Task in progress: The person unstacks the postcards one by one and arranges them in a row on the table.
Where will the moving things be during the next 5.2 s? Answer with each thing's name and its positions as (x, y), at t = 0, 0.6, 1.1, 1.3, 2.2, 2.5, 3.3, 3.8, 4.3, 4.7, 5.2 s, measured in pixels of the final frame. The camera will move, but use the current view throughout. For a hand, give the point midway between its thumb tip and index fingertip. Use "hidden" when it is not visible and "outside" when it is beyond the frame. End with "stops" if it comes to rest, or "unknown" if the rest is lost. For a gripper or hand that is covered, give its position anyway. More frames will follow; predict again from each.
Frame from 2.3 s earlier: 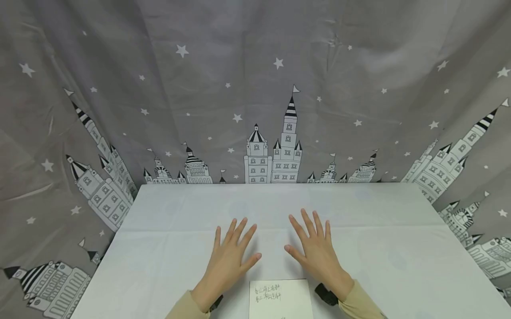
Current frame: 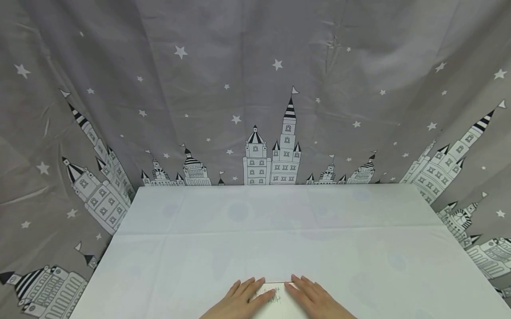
white postcard with handwriting: (279, 305) (280, 305) (280, 304) (280, 303) (270, 287) (264, 282) (251, 266) (244, 256) (238, 247) (234, 243) (228, 238)
left hand: (262, 308) (262, 308) (261, 307) (261, 306) (242, 291) (235, 285) (223, 270) (216, 259) (210, 250) (207, 245) (202, 240)
right hand: (278, 304) (279, 305) (280, 305) (281, 304) (277, 289) (271, 282) (258, 267) (251, 258) (245, 249) (240, 244) (235, 239)

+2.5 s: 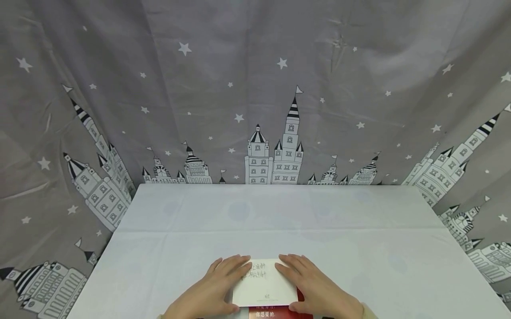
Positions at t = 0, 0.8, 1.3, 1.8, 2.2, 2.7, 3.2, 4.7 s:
white postcard with handwriting: (265, 282) (252, 266) (245, 256) (239, 246) (235, 242) (229, 237) (224, 233) (218, 218)
left hand: (236, 284) (223, 269) (217, 258) (211, 249) (208, 244) (203, 238) (198, 234) (196, 218)
right hand: (272, 283) (259, 267) (252, 257) (246, 248) (241, 244) (236, 238) (231, 233) (225, 219)

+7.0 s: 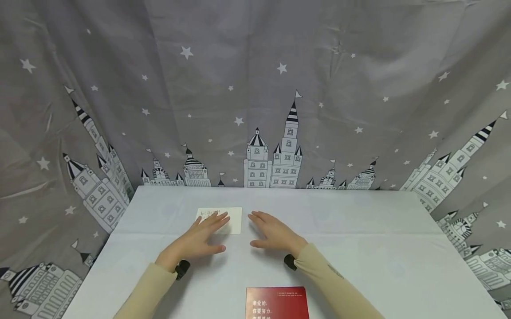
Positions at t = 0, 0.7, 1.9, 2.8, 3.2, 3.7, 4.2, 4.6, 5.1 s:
red postcard with lines of small white text: (277, 307) (277, 307) (277, 307) (278, 308) (278, 307) (276, 302) (275, 290) (274, 281) (273, 269)
left hand: (218, 231) (231, 252) (258, 307) (260, 310) (258, 309) (256, 305) (251, 290) (247, 281) (246, 268)
right hand: (240, 228) (265, 244) (282, 298) (281, 310) (282, 308) (280, 305) (280, 291) (281, 281) (280, 267)

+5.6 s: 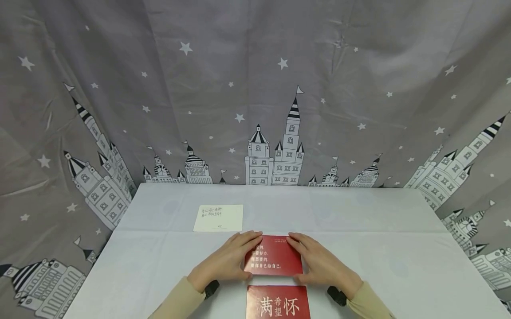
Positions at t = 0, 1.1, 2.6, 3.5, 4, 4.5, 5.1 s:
red postcard with lines of small white text: (273, 255) (270, 237) (269, 218) stops
left hand: (247, 255) (247, 237) (246, 218) (246, 217) (246, 217) (248, 222) (251, 231)
right hand: (281, 255) (276, 236) (272, 218) (271, 216) (272, 216) (274, 220) (274, 229)

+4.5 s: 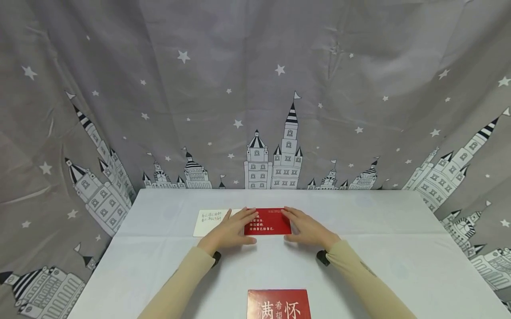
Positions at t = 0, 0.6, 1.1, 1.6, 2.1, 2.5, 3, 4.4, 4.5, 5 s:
left hand: (248, 226) (250, 235) (254, 249) (253, 268) (256, 286) (258, 302) (259, 310) (259, 310) (259, 310) (260, 305)
right hand: (273, 223) (274, 233) (274, 246) (274, 263) (274, 285) (274, 301) (273, 311) (275, 312) (275, 311) (279, 307)

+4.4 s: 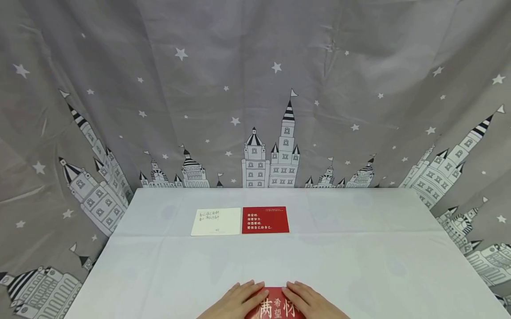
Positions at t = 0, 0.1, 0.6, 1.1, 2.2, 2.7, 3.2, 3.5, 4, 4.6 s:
red postcard with large white characters: (277, 308) (277, 308) (279, 304) (285, 297) (298, 277) (302, 269) (305, 263) (305, 261) (307, 254) (310, 246)
left hand: (257, 308) (257, 308) (258, 304) (265, 297) (272, 276) (277, 268) (280, 262) (280, 260) (282, 252) (286, 245)
right hand: (273, 310) (273, 309) (277, 305) (280, 299) (298, 278) (303, 271) (305, 264) (306, 262) (307, 254) (311, 246)

